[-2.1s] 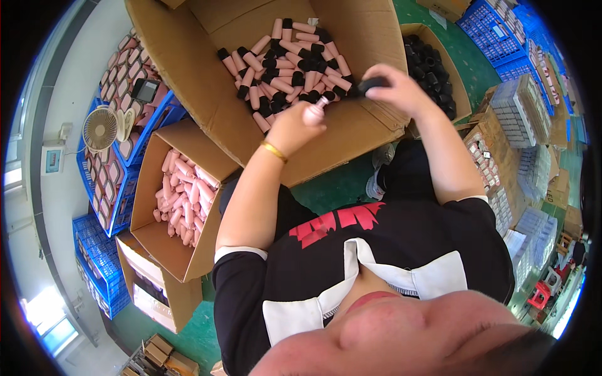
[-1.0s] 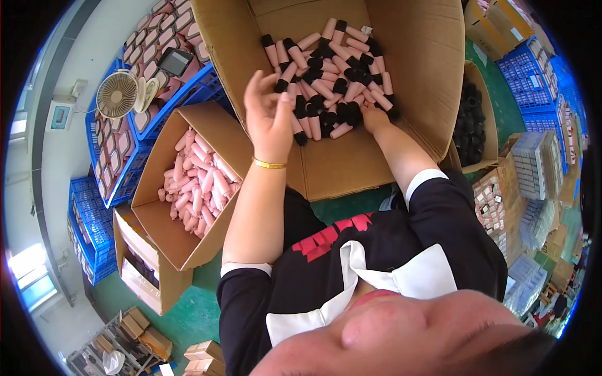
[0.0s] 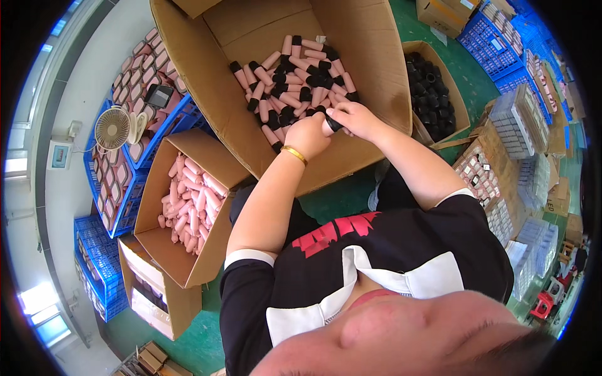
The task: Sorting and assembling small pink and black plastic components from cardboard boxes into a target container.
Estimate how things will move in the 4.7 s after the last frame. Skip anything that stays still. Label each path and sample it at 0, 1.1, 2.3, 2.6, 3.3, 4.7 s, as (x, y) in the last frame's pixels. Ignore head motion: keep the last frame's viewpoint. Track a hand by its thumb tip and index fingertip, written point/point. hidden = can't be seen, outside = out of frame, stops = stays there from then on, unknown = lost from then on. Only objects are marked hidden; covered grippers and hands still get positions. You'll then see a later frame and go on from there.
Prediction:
pink bottle: (325, 129) (317, 127) (315, 129) (314, 128) (175, 168) hidden
left hand: (324, 136)/(319, 126) (317, 134)/(313, 124) (315, 136)/(311, 127) (317, 135)/(310, 126) (160, 172)/(173, 146) (313, 131)/(313, 120)
right hand: (328, 117)/(332, 122) (329, 120)/(328, 114) (327, 123)/(323, 109) (337, 122)/(332, 112) (417, 71)/(411, 69) (323, 139)/(330, 134)

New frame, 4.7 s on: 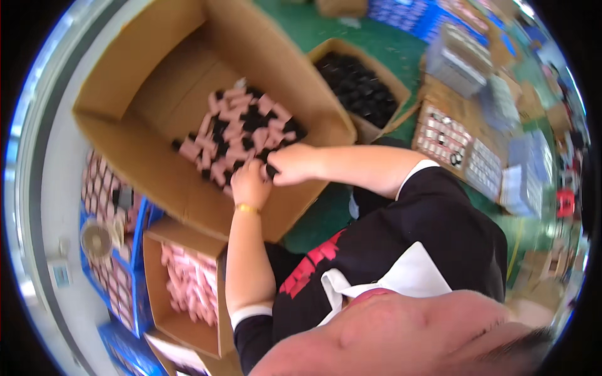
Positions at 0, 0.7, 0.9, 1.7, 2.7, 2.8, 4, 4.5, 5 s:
pink bottle: (262, 173) (253, 204) (249, 216) (292, 240) (292, 186) (293, 187) (273, 247) (283, 223) (180, 280)
black cap: (272, 170) (266, 202) (267, 216) (312, 247) (304, 178) (306, 178) (280, 242) (292, 212) (328, 66)
left hand: (266, 177)/(261, 166) (278, 199)/(266, 189) (269, 208)/(255, 202) (305, 238)/(291, 235) (298, 187)/(289, 184) (300, 189)/(290, 185) (288, 254)/(275, 248) (284, 228)/(275, 227) (177, 277)/(178, 270)
right hand: (276, 181)/(282, 172) (267, 209)/(263, 195) (269, 229)/(262, 208) (314, 254)/(306, 244) (314, 184)/(302, 176) (318, 185)/(303, 178) (292, 237)/(277, 242) (284, 216)/(282, 211) (326, 62)/(319, 66)

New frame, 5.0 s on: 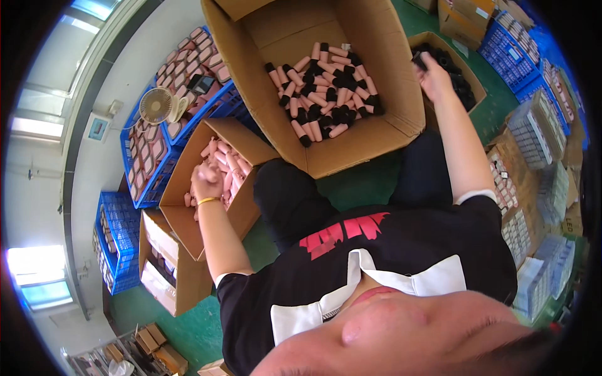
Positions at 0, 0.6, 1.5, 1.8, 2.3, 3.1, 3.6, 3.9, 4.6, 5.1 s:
pink bottle: hidden hidden (335, 120) (346, 134) (340, 133) stops
black cap: hidden hidden (342, 111) (351, 127) (347, 124) (343, 122) (346, 125) (347, 131) (348, 128) (344, 126)
left hand: (207, 170)/(212, 165) (313, 105)/(314, 102) (340, 127)/(331, 113) (345, 140)/(341, 130) (346, 146)/(347, 136) (342, 135)/(336, 128) (350, 145)/(345, 140) (340, 143)/(337, 133) (347, 142)/(343, 135) (342, 144)/(339, 138)
right hand: (419, 58)/(412, 59) (352, 104)/(349, 98) (342, 111)/(340, 107) (345, 114)/(352, 129) (341, 118)/(344, 121) (338, 115)/(344, 120) (341, 120)/(346, 124) (338, 120)/(349, 136) (341, 121)/(346, 122) (337, 120)/(343, 125)

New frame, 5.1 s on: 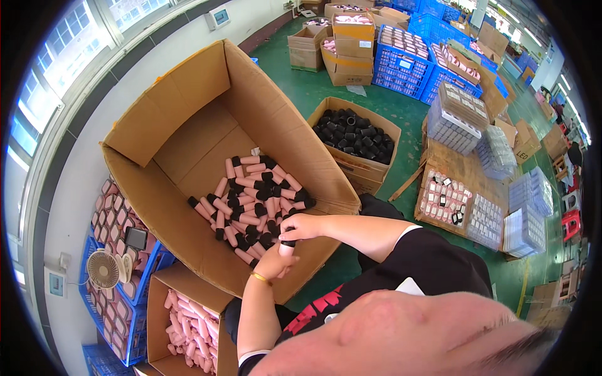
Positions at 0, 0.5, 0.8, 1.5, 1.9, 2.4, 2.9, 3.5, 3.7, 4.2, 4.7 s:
pink bottle: (286, 250) (289, 249) (287, 251) (291, 250) (287, 250) (295, 267) (287, 254) (290, 253) (287, 253) (291, 272) (297, 246)
black cap: (288, 241) (293, 241) (290, 243) (293, 240) (289, 242) (298, 254) (290, 242) (294, 245) (291, 246) (299, 265) (299, 237)
left hand: (294, 258)/(288, 252) (296, 256)/(289, 244) (289, 257)/(281, 243) (297, 255)/(292, 246) (292, 254)/(284, 245) (306, 275)/(303, 271) (295, 257)/(289, 246) (296, 256)/(288, 249) (291, 255)/(283, 245) (303, 284)/(305, 274) (298, 254)/(293, 240)
right hand: (280, 239)/(287, 240) (282, 238)/(296, 239) (278, 237)/(289, 241) (282, 239)/(287, 237) (278, 238)/(289, 237) (292, 258)/(295, 252) (284, 244)/(291, 240) (287, 247)/(296, 243) (281, 246)/(295, 246) (302, 270)/(293, 260) (290, 241)/(298, 238)

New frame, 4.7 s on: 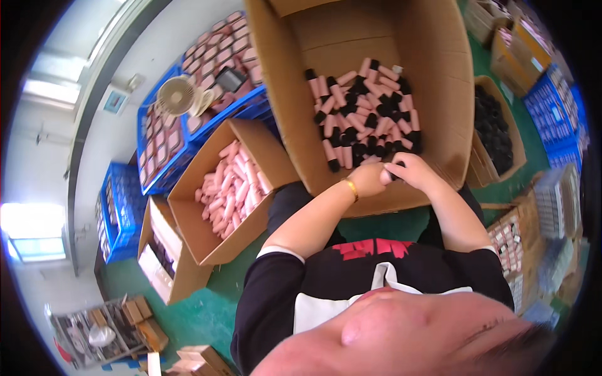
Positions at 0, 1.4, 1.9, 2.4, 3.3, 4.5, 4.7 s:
pink bottle: (386, 177) (373, 173) (371, 172) (242, 151) hidden hidden hidden
black cap: (395, 171) (385, 171) (388, 166) (499, 122) hidden hidden hidden
black cap: hidden hidden hidden hidden hidden (350, 142) (362, 151)
left hand: (381, 184)/(385, 169) (372, 180)/(373, 166) (369, 181)/(372, 165) (223, 156)/(241, 140) (372, 175)/(374, 171) (363, 157)/(365, 158) (363, 169)/(359, 163)
right hand: (386, 168)/(393, 171) (381, 172)/(383, 163) (384, 168)/(383, 165) (503, 122)/(490, 115) (356, 170)/(359, 163) (366, 188)/(366, 182) (363, 191)/(363, 187)

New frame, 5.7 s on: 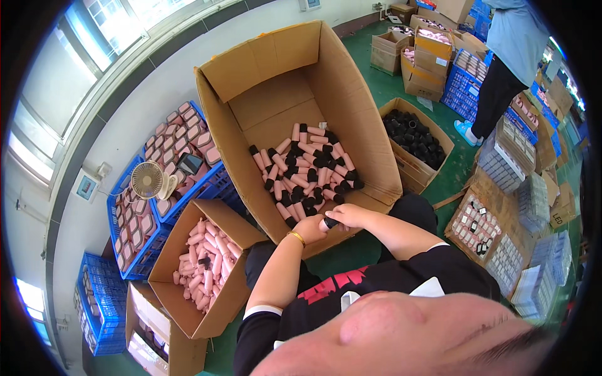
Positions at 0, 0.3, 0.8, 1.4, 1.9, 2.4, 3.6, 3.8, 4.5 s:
pink bottle: (323, 226) (324, 224) (326, 226) (324, 224) (316, 228) (194, 249) hidden hidden hidden
black cap: (331, 220) (333, 219) (335, 221) (334, 218) (331, 218) (411, 129) hidden hidden hidden
left hand: (326, 230)/(323, 223) (326, 229)/(323, 223) (328, 231)/(326, 224) (325, 229)/(320, 222) (320, 237)/(314, 226) (188, 246)/(196, 242) (324, 198)/(323, 196) (322, 200)/(321, 198) (325, 196)/(321, 190)
right hand: (329, 219)/(332, 217) (329, 215)/(329, 214) (329, 219)/(331, 224) (330, 215)/(328, 212) (333, 228)/(325, 216) (414, 125)/(407, 130) (326, 212)/(323, 206) (325, 208)/(326, 204) (329, 204)/(329, 199)

